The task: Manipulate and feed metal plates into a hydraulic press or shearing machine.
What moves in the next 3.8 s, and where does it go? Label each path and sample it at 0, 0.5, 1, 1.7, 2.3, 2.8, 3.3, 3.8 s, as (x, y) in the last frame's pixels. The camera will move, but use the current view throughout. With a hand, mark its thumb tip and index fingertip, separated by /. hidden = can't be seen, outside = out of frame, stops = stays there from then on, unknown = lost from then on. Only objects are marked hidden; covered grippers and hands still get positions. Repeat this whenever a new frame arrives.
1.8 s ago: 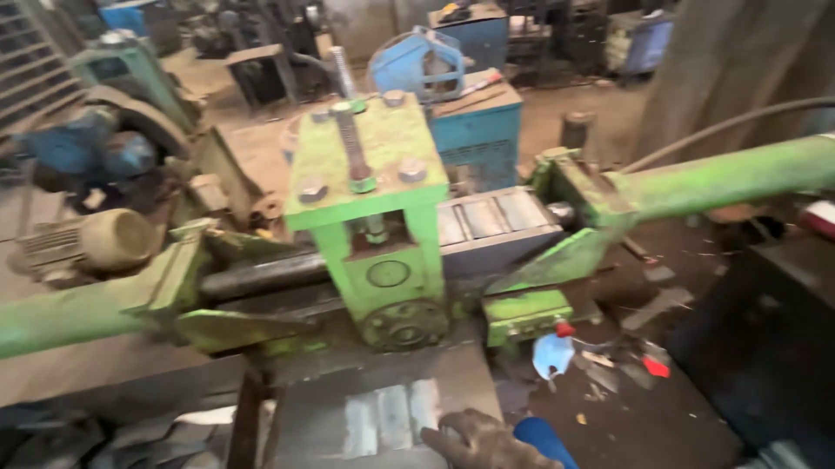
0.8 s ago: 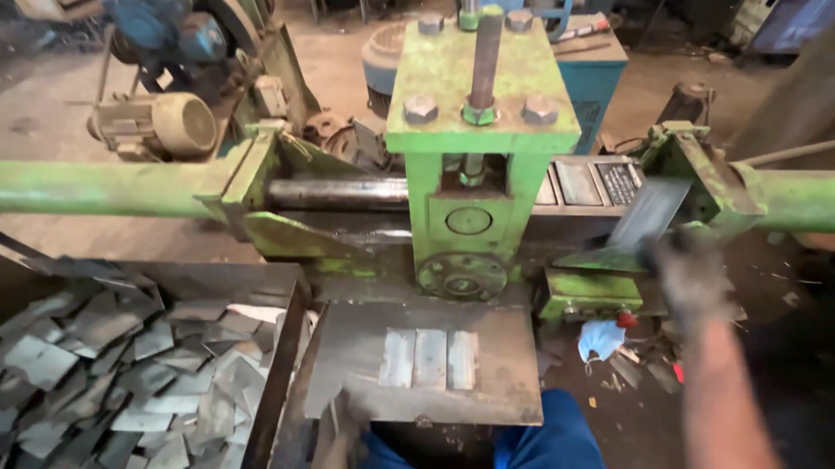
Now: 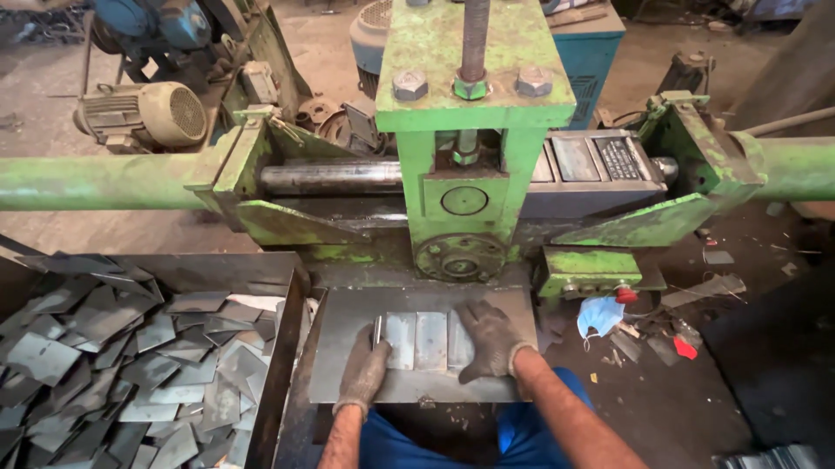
rectangular metal plate: (574, 159) (574, 159) (589, 142) (430, 339) (431, 343) (428, 345) (428, 345) hidden
rectangular metal plate: (541, 165) (541, 165) (541, 165) (541, 165) (541, 165) (561, 211) (580, 258) (384, 350)
left hand: (385, 343)/(373, 324) (380, 349)/(376, 329) (377, 347)/(376, 336) (371, 343)/(375, 338) (371, 347)/(373, 338) (368, 347)/(368, 338) (366, 349)/(372, 344) (352, 350)/(362, 338)
right hand: (465, 375)/(459, 300) (478, 303)/(490, 271) (596, 136)/(604, 143) (428, 358)/(443, 319) (428, 358)/(447, 298) (531, 160)/(540, 154) (602, 259)/(605, 226) (390, 356)/(395, 323)

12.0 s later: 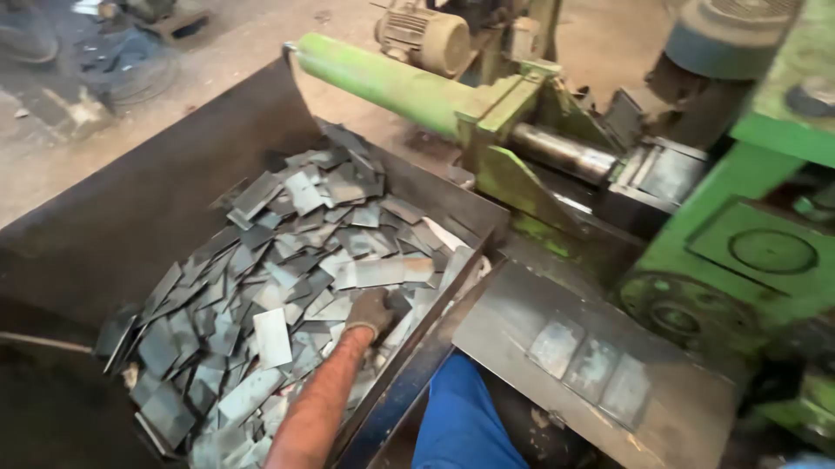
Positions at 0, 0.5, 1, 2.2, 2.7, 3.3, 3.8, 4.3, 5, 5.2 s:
rectangular metal plate: (672, 176) (672, 176) (672, 176) (672, 176) (642, 127) (594, 212) (565, 263) (572, 345) (578, 353) (580, 352)
small stack of metal plates: hidden (388, 311) (513, 307) (648, 445) (668, 433) (685, 423) (693, 442) (690, 441) stops
left hand: (394, 311)/(387, 298) (401, 304)/(391, 292) (484, 288)/(512, 271) (632, 393)/(676, 408) (595, 135)/(584, 126) (571, 115)/(562, 121) (526, 253)/(524, 253) (549, 328)/(541, 325) (560, 355)/(556, 326) (565, 357)/(560, 327)

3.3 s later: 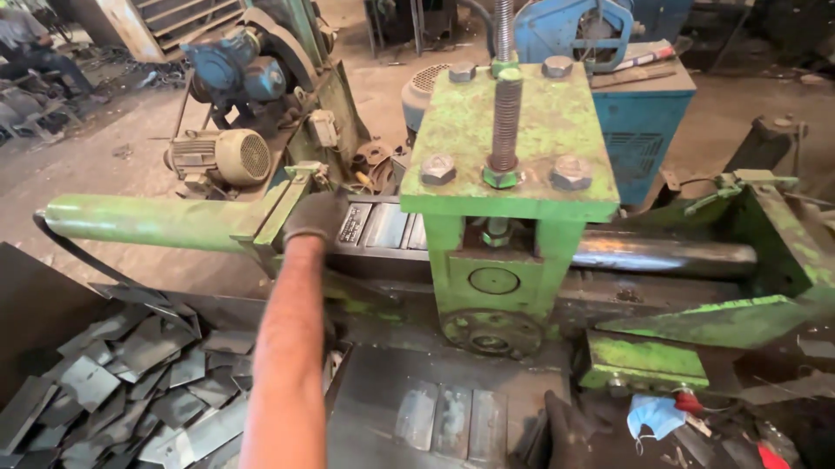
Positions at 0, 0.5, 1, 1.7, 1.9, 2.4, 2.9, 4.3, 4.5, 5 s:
rectangular metal plate: (355, 303) (364, 352) (406, 425) (415, 430) stops
rectangular metal plate: (386, 225) (386, 225) (386, 225) (386, 225) (386, 225) (391, 237) (359, 250) (462, 445) (452, 443) (452, 443)
rectangular metal plate: (419, 232) (419, 232) (419, 232) (419, 232) (419, 232) (419, 232) (419, 232) (419, 232) (419, 232) (401, 275)
small stack of metal plates: (535, 440) (529, 468) outside (522, 466) (522, 466) (521, 465) (528, 468) stops
left hand: (336, 208)/(334, 214) (342, 350)/(345, 348) (392, 414)/(389, 411) (405, 440)/(397, 408) (407, 442)/(398, 409) (398, 248)/(373, 237) (356, 259)/(352, 268) outside/(466, 410) (455, 432)/(455, 377) (424, 232)/(419, 234)
right hand: (520, 446)/(553, 400) outside/(545, 410) outside/(540, 412) outside/(535, 413) outside/(535, 411) outside/(534, 408) outside/(539, 414) stops

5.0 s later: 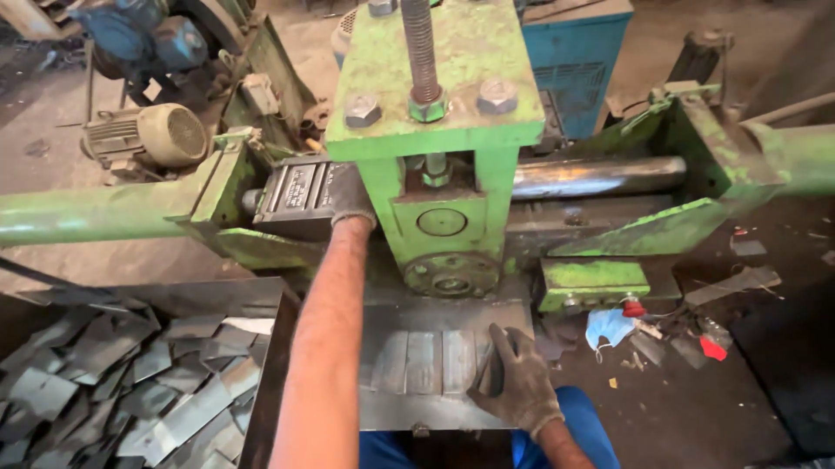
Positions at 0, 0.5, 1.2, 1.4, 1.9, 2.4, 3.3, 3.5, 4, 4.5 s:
rectangular metal plate: (348, 223) (337, 257) (458, 358) (468, 364) (466, 365) (458, 349) stops
small stack of metal plates: (489, 371) (492, 369) (494, 369) (494, 369) (496, 368) (498, 369) (480, 329) (479, 333) (417, 348) hidden
left hand: (371, 174)/(367, 176) (331, 270)/(329, 263) (451, 373)/(439, 338) (465, 400)/(465, 322) (449, 400)/(466, 333) (435, 386)/(439, 324) (375, 350)/(369, 325) (381, 354)/(376, 329) (349, 372)/(335, 348) (334, 379)/(320, 357)
right hand: (474, 393)/(494, 322) (475, 391)/(497, 320) (475, 385)/(506, 323) (473, 385)/(506, 321) (477, 385)/(510, 322) (477, 386)/(509, 322) (465, 343)/(495, 305) (461, 348)/(491, 307) (406, 370)/(412, 296) (243, 217)/(243, 152)

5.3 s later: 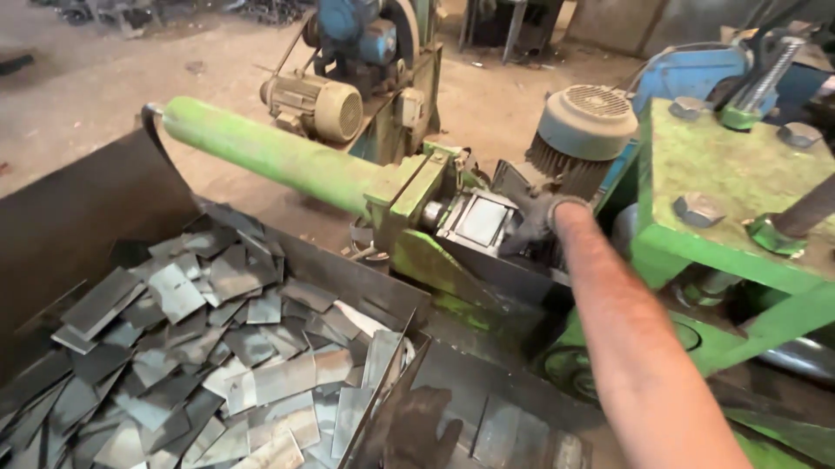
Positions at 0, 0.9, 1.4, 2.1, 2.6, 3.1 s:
right hand: (504, 254)/(512, 193) (538, 228)/(552, 198) (529, 239)/(540, 216) (527, 225)/(537, 210) (516, 229)/(522, 215) (481, 225)/(482, 204)

